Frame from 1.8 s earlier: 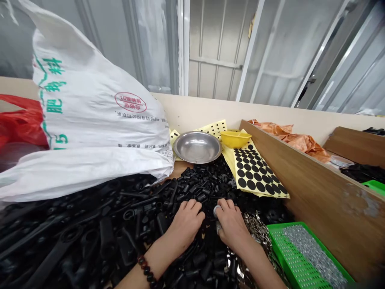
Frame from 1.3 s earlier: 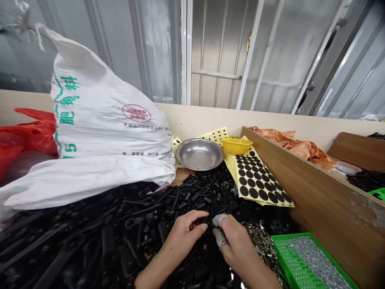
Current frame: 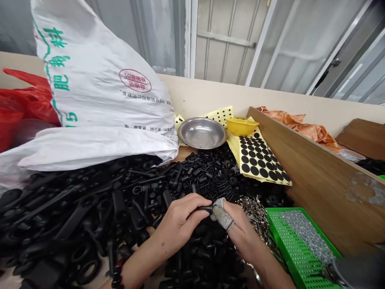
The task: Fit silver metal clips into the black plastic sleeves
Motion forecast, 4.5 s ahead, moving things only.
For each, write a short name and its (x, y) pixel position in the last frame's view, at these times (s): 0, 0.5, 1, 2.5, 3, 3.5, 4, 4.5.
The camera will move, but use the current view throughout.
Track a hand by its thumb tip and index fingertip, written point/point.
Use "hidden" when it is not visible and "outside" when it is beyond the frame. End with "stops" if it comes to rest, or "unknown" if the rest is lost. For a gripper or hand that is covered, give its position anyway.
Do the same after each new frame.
black plastic sleeve: (206, 210) (206, 216) (205, 225) hidden hidden hidden hidden hidden
black plastic sleeve: hidden hidden hidden hidden (200, 204) (204, 206) (206, 213) (212, 205)
left hand: (206, 211)/(214, 209) (202, 214)/(209, 215) (202, 226)/(213, 224) (192, 220)/(200, 215) (202, 205)/(205, 210) (207, 202)/(210, 205) (205, 216)/(208, 223) (191, 191)/(199, 194)
right hand: (220, 211)/(225, 225) (216, 225)/(216, 237) (213, 230)/(214, 241) (222, 204)/(216, 213) (215, 205)/(207, 210) (217, 212)/(211, 213) (222, 222)/(214, 226) (226, 212)/(222, 217)

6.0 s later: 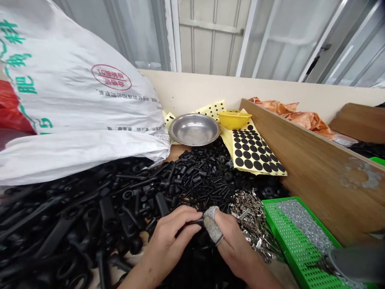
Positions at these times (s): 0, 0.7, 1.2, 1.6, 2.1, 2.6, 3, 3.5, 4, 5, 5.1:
black plastic sleeve: (197, 223) (194, 234) (187, 225) hidden hidden hidden hidden hidden hidden hidden hidden
black plastic sleeve: hidden hidden hidden hidden hidden (190, 207) (190, 208) (196, 215) (198, 220) (197, 230) (197, 234)
left hand: (196, 225)/(205, 220) (195, 235)/(204, 236) (178, 229)/(185, 222) (170, 204)/(178, 199) (173, 202)/(184, 195) (190, 213)/(198, 204) (190, 214)/(191, 202) (196, 220)/(199, 211) (199, 221)/(202, 215) (196, 233)/(204, 229) (195, 236)/(205, 234)
right hand: (211, 223)/(211, 235) (214, 242)/(208, 250) (208, 236)/(202, 242) (207, 205)/(201, 205) (210, 200)/(202, 202) (219, 215)/(206, 218) (210, 218)/(198, 209) (210, 215)/(198, 213) (208, 220)/(201, 217) (213, 237)/(215, 252) (213, 236)/(214, 250)

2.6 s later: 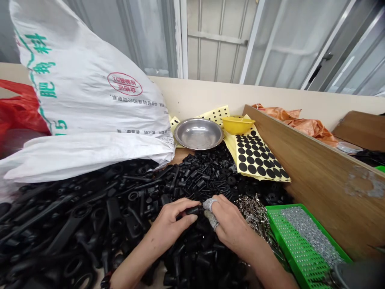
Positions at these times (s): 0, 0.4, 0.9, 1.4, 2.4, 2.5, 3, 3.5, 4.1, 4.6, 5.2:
black plastic sleeve: (195, 210) (195, 210) (202, 218) (203, 223) (202, 233) (202, 237) (202, 239) (202, 238) (202, 240) (200, 239) (197, 234)
left hand: (195, 216)/(202, 207) (196, 216)/(197, 205) (203, 223)/(204, 214) (205, 224)/(207, 218) (201, 236)/(209, 233) (200, 239)/(210, 237) (202, 237)/(205, 233) (199, 237)/(203, 234) (200, 237)/(202, 236) (197, 243)/(203, 242) (194, 235)/(196, 233)
right hand: (223, 219)/(211, 221) (215, 221)/(204, 212) (216, 218)/(204, 216) (213, 223)/(206, 220) (218, 241)/(220, 256) (218, 240)/(219, 254) (217, 249)/(216, 263) (216, 245)/(215, 258) (214, 251)/(215, 264) (210, 235)/(210, 255) (210, 242)/(210, 254)

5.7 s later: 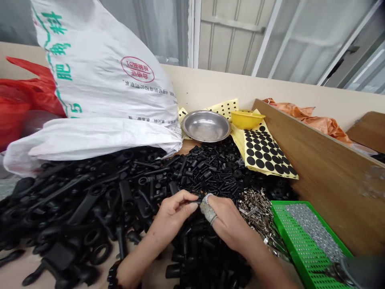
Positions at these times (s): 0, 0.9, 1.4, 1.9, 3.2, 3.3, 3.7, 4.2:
black plastic sleeve: hidden (202, 200) (197, 214) (200, 215) hidden hidden hidden hidden
black plastic sleeve: hidden hidden hidden hidden hidden hidden (198, 201) (199, 214)
left hand: (196, 206)/(199, 203) (167, 189)/(176, 189) (190, 216)/(197, 215) (193, 218)/(200, 220) (171, 210)/(181, 206) (176, 207)/(183, 203) (196, 208)/(199, 201) (199, 219)/(203, 212)
right hand: (210, 209)/(212, 218) (214, 203)/(215, 214) (211, 220)/(208, 231) (212, 219)/(213, 232) (209, 201)/(203, 203) (211, 199)/(205, 201) (206, 196)/(204, 201) (218, 225)/(211, 233)

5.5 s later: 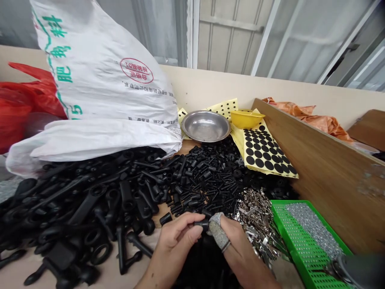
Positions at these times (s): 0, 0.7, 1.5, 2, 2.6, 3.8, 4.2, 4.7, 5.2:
black plastic sleeve: (203, 226) (202, 229) (205, 231) (204, 232) (204, 226) (209, 233) (210, 231) (210, 231) hidden
left hand: (201, 226)/(206, 221) (199, 229)/(206, 225) (200, 234)/(212, 228) (200, 233)/(210, 229) (202, 232)/(208, 220) (207, 229)/(209, 226) (207, 233)/(210, 227) (207, 235)/(211, 231) (187, 211)/(189, 209)
right hand: (218, 230)/(212, 234) (218, 236)/(214, 249) (218, 234)/(214, 239) (219, 238)/(216, 250) (220, 234)/(218, 248) (222, 242)/(222, 255) (224, 237)/(223, 250) (222, 237)/(220, 250) (221, 209)/(217, 215)

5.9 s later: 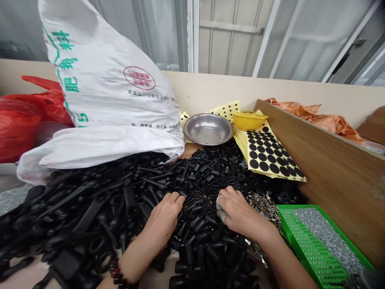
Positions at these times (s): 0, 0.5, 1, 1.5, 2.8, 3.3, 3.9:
black plastic sleeve: hidden hidden (208, 216) (208, 224) (211, 236) stops
left hand: (174, 205)/(185, 205) (191, 206)/(191, 197) (200, 217)/(203, 203) (211, 226)/(211, 217) (211, 237)/(219, 236) stops
right hand: (228, 211)/(223, 214) (216, 216)/(217, 219) (224, 224)/(226, 229) (231, 230)/(226, 238) (225, 242)/(223, 254) (227, 247)/(224, 260) (227, 244)/(221, 249)

